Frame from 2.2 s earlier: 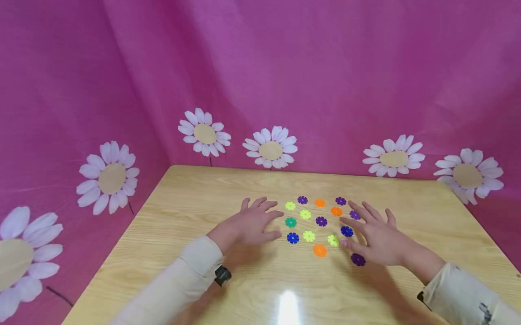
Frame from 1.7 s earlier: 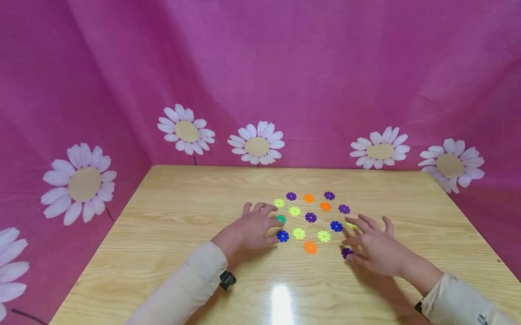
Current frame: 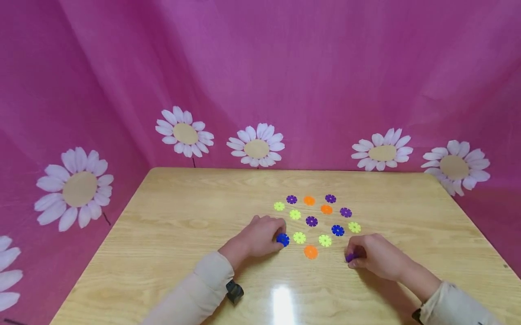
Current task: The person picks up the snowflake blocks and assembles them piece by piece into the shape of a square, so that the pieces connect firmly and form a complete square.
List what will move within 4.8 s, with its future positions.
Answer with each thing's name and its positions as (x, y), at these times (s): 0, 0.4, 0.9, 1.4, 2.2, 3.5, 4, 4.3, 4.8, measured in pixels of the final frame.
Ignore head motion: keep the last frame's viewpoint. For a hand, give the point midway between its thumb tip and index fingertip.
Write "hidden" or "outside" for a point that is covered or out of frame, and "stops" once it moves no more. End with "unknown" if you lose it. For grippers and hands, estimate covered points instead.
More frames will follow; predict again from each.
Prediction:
blue snowflake block: (283, 239) (284, 239) (295, 229) (299, 230) stops
purple snowflake block: (352, 256) (340, 239) (323, 232) (317, 232) (315, 230) stops
left hand: (286, 238) (287, 231) (296, 221) (299, 224) (301, 224) stops
right hand: (346, 257) (338, 239) (324, 230) (318, 231) (315, 229) (314, 232) (322, 228) (328, 232) (325, 238)

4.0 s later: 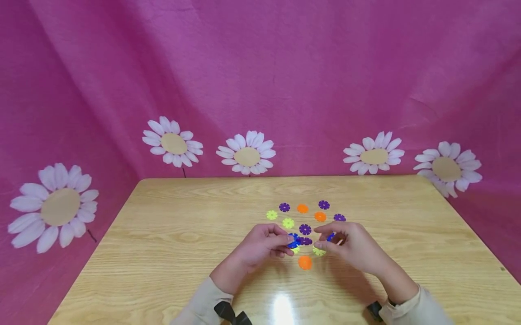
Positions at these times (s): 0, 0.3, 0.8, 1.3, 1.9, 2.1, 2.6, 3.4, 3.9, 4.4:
yellow-green snowflake block: (319, 251) (319, 251) (319, 251) (322, 249) (325, 254) (326, 257) (326, 253) (318, 240) (318, 241) (317, 244)
right hand: (315, 236) (321, 239) (319, 246) (323, 250) (325, 253) (327, 256) (327, 249) (321, 235) stops

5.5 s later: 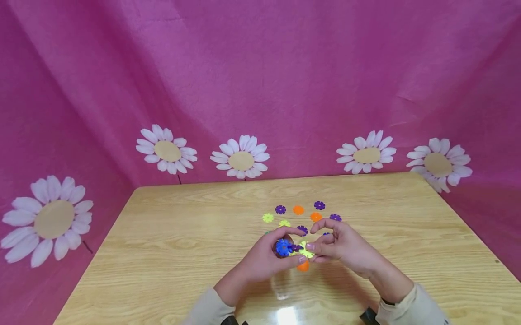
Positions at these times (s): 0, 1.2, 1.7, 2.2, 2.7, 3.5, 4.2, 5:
blue snowflake block: (283, 247) (279, 251) (275, 249) (273, 248) (274, 249) (273, 248) stops
purple snowflake block: (296, 247) (290, 250) (285, 248) (283, 247) (284, 248) (282, 247) stops
yellow-green snowflake block: (306, 249) (300, 250) (296, 248) (293, 247) (294, 248) (292, 247) stops
blue snowflake block: (327, 236) (327, 236) (327, 236) (328, 237) (328, 237) (326, 235) (315, 235) (307, 242)
right hand: (310, 236) (310, 236) (325, 230) (328, 235) (329, 236) (328, 232) (318, 233) (311, 238)

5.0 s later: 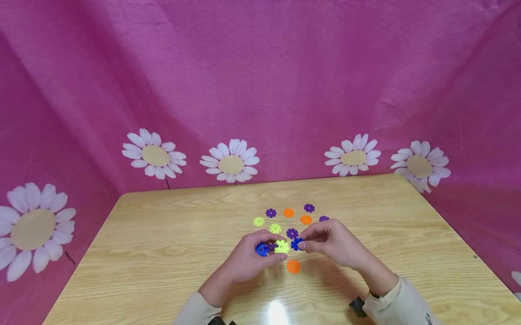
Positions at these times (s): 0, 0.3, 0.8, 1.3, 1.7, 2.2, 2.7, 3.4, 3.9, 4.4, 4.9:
right hand: (301, 240) (300, 243) (296, 245) (296, 244) (297, 243) (298, 242) (296, 242) (296, 243) (307, 234) (332, 223) (333, 230)

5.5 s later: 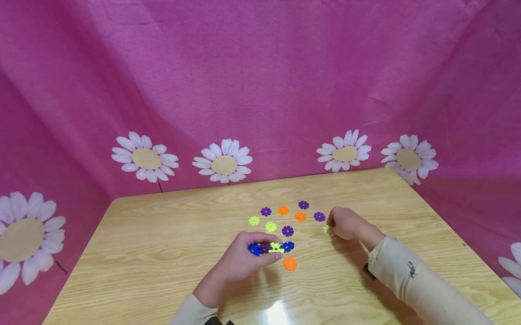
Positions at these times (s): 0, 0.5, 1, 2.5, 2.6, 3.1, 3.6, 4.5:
blue snowflake block: (256, 249) (255, 249) (253, 248) (254, 247) (254, 247) (256, 249) (257, 249) (267, 258)
purple snowflake block: (265, 247) (265, 247) (263, 247) (264, 245) (264, 245) (265, 247) (266, 246) (276, 252)
yellow-green snowflake block: (327, 228) (327, 229) (322, 225) (297, 239) (297, 240) (296, 243) (296, 244) (298, 235)
right hand: (329, 227) (327, 227) (322, 222) (299, 232) (299, 233) (298, 238) (297, 238) (298, 229)

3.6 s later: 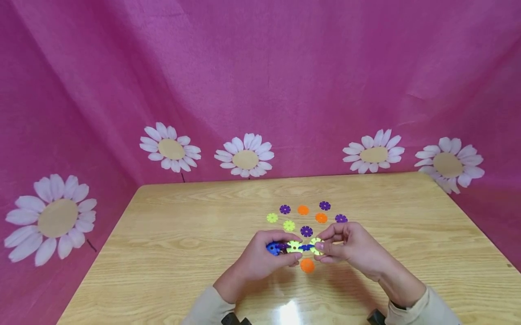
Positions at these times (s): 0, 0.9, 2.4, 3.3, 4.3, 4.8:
blue snowflake block: (274, 248) (284, 258) (281, 285) (278, 280) stops
purple snowflake block: (284, 246) (293, 253) (286, 272) (281, 268) stops
yellow-green snowflake block: (295, 247) (304, 248) (292, 263) (288, 259) stops
blue snowflake block: (306, 247) (312, 242) (297, 248) (291, 244) stops
yellow-green snowflake block: (316, 246) (318, 238) (301, 242) (295, 237) stops
orange snowflake block: (307, 265) (307, 265) (307, 265) (308, 264) (309, 251) (308, 245)
right hand: (317, 241) (319, 232) (317, 251) (308, 260) (313, 243) (312, 239)

